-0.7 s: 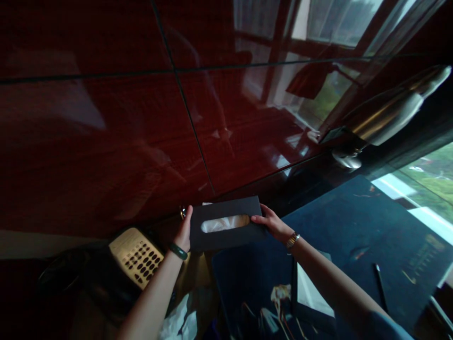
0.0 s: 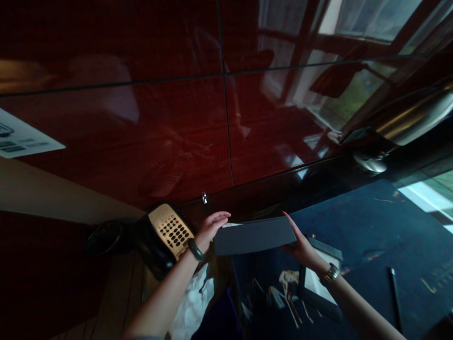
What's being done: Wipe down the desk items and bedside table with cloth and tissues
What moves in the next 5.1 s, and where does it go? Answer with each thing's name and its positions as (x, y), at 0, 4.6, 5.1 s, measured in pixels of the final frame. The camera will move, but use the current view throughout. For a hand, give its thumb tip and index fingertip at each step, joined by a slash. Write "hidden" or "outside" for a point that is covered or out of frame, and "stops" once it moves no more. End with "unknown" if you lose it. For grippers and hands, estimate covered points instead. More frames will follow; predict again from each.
dark rectangular tissue box: (253, 236) (251, 255) (268, 276)
left hand: (230, 217)/(230, 214) (240, 236)/(243, 235) unknown
right hand: (283, 243)/(285, 214) (271, 235)/(264, 198) (282, 273)/(262, 234)

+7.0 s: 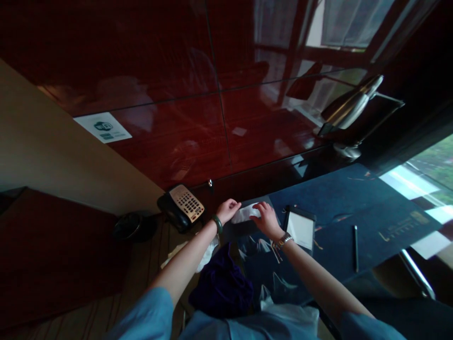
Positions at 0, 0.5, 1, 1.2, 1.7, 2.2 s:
white tissue sheet: (246, 213) (243, 208) (236, 212) (237, 210) (242, 216) (251, 213)
left hand: (238, 205)/(238, 208) (242, 200)/(243, 204) (229, 201)/(230, 196) (234, 215)/(235, 208) (250, 223)/(255, 220) (247, 209)/(250, 215)
right hand: (252, 213)/(253, 207) (250, 217)/(250, 207) (245, 214)/(246, 217) (247, 214)/(249, 219) (260, 220)/(251, 217) (260, 212)/(257, 207)

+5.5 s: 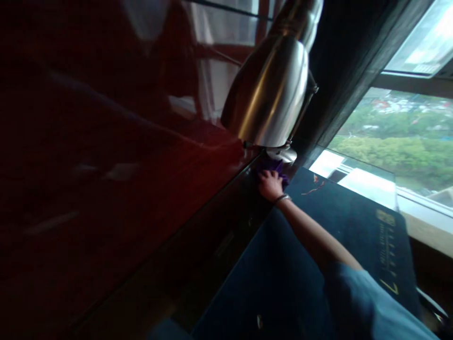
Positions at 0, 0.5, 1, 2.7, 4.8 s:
purple cloth: (273, 172) (285, 172) (253, 258) outside outside
right hand: (261, 190)/(256, 182) (284, 177)/(278, 172) (271, 261)/(256, 251) unknown

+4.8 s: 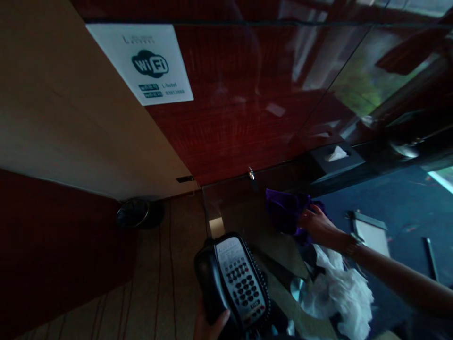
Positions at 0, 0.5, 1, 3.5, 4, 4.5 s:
purple cloth: (292, 213) (299, 215) (221, 231) (314, 203) stops
crumpled white cloth: (341, 295) (341, 295) (341, 295) (281, 193) (284, 221) (287, 250)
black and silver telephone: (234, 285) (245, 304) (256, 311) (209, 278) (232, 215) (233, 207)
left hand: (226, 303)/(215, 286) (236, 322)/(220, 298) (246, 338)/(230, 307) (187, 278)/(186, 271) (222, 214)/(218, 212) (227, 208)/(220, 206)
right hand: (299, 231)/(290, 234) (284, 252)/(273, 239) (217, 244)/(207, 242) (279, 176)/(261, 167) unknown

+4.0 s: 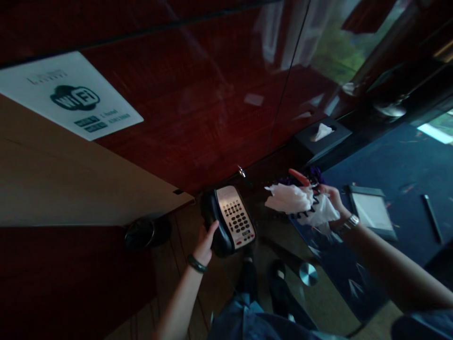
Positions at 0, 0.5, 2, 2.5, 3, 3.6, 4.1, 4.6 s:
crumpled white cloth: (271, 220) (280, 248) (225, 252) (246, 241) outside outside outside outside
black and silver telephone: (229, 219) (229, 211) (231, 207) (229, 202) (237, 207) stops
left hand: (218, 221)/(215, 219) (221, 214)/(216, 212) (202, 218)/(212, 215) (221, 215)/(209, 211) (295, 296)/(293, 285) outside outside (325, 301)/(299, 281)

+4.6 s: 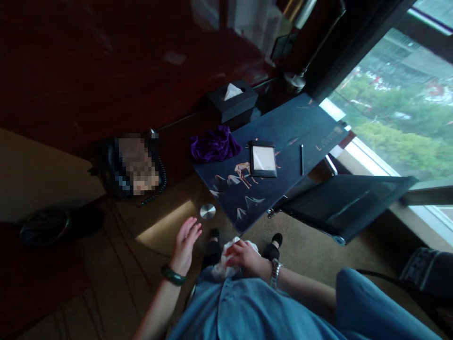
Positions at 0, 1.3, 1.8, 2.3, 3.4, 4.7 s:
crumpled white cloth: (234, 259) hidden (382, 148) (351, 113) (285, 111) (305, 111)
notepad in black holder: (263, 159) (263, 159) (263, 159) (263, 159) (265, 158) (301, 157)
black pen: (302, 160) (302, 160) (302, 160) (302, 160) (259, 161) (291, 153)

